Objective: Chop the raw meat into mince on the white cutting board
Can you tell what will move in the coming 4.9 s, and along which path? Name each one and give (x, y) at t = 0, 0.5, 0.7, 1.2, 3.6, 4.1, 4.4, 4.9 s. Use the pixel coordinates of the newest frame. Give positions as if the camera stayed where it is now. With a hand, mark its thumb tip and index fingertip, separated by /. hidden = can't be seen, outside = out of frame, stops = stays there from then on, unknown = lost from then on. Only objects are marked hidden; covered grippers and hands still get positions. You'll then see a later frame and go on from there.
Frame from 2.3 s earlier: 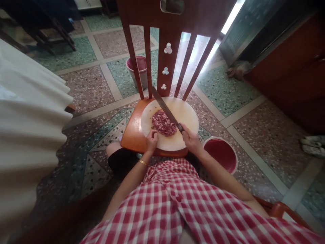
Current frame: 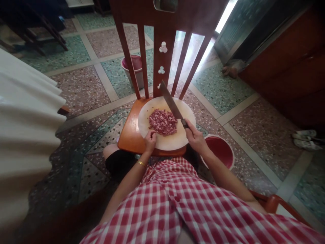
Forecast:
steel cleaver with black handle: (173, 107) (168, 115) (168, 118) (170, 109) (166, 128) (167, 129) (167, 127) (167, 123)
left hand: (154, 134)/(156, 133) (154, 134)/(156, 133) (154, 134)/(156, 133) (154, 134)/(156, 133) (169, 126)/(169, 130) (169, 126)/(169, 130) (169, 126)/(169, 130) (172, 126)/(172, 123)
right hand: (186, 132)/(185, 122) (181, 135)/(179, 127) (181, 135)/(178, 127) (184, 134)/(182, 124) unknown

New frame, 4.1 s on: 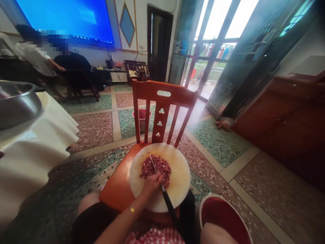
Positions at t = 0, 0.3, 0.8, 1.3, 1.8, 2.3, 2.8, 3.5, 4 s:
steel cleaver with black handle: (159, 179) (159, 177) (160, 172) (181, 162) (156, 152) (165, 168) (160, 165) (163, 173) (164, 174)
pile of chopped raw meat: (156, 169) (156, 169) (156, 169) (156, 169) (156, 169) (158, 176) stops
left hand: (161, 177)/(161, 182) (161, 176)/(161, 181) (164, 176)/(165, 173) (142, 177)/(145, 174) (140, 178)/(142, 174) (138, 178)/(140, 174) (139, 178)/(141, 175) (134, 152)/(137, 151) (139, 152)/(137, 154)

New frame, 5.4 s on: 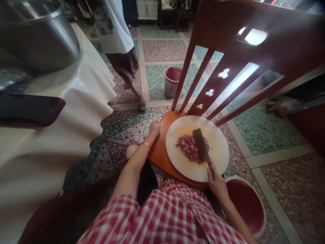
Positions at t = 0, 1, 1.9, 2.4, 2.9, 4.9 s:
steel cleaver with black handle: (202, 148) (203, 147) (202, 148) (202, 147) (201, 147) (195, 150)
left hand: (159, 125)/(161, 126) (160, 128)/(163, 127) (174, 136)/(177, 133) (168, 143)/(170, 139) (163, 143)/(166, 142) (173, 147)/(175, 146)
right hand: (208, 170)/(210, 160) (209, 170)/(211, 160) (208, 170)/(212, 160) (209, 171)/(213, 160) (207, 171)/(211, 160) (203, 168)/(201, 155)

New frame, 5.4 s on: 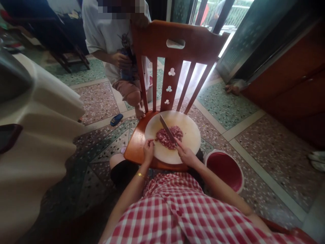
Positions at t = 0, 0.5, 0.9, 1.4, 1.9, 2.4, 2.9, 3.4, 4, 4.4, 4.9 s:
steel cleaver with black handle: (169, 132) (174, 130) (179, 128) (190, 134) (174, 134) (174, 133) (176, 130) (179, 127) (172, 139) (172, 136) (175, 138)

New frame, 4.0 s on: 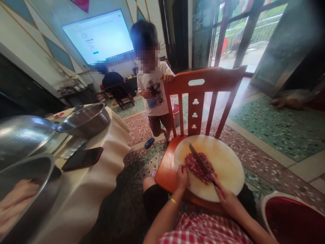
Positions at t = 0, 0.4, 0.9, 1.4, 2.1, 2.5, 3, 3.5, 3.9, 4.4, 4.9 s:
steel cleaver with black handle: (202, 165) (202, 162) (206, 164) (203, 151) (208, 158) (209, 158) (212, 144) (214, 144) (211, 151) (210, 159) (210, 153)
right hand: (217, 185)/(213, 173) (218, 186)/(214, 172) (221, 183)/(215, 171) (220, 177)/(216, 164) (222, 178)/(217, 167) (224, 177)/(219, 166) (229, 172)/(225, 161) (229, 173)/(225, 162) (226, 174)/(222, 164) (224, 177)/(219, 168) (224, 175)/(220, 165)

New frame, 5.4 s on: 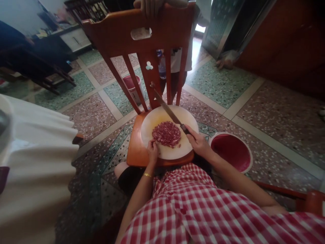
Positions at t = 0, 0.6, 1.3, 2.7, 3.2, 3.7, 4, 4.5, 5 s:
steel cleaver with black handle: (169, 111) (173, 153) (171, 142) (164, 135) (163, 132) (163, 128) (166, 131) (166, 131) (164, 122)
left hand: (154, 143)/(155, 141) (149, 143)/(149, 142) (148, 152)/(148, 150) (140, 153)/(142, 150) (154, 145)/(156, 142) (152, 142)/(153, 140) stops
right hand: (187, 137)/(184, 128) (199, 165)/(193, 155) (192, 144)/(187, 139) (174, 148)/(172, 142) unknown

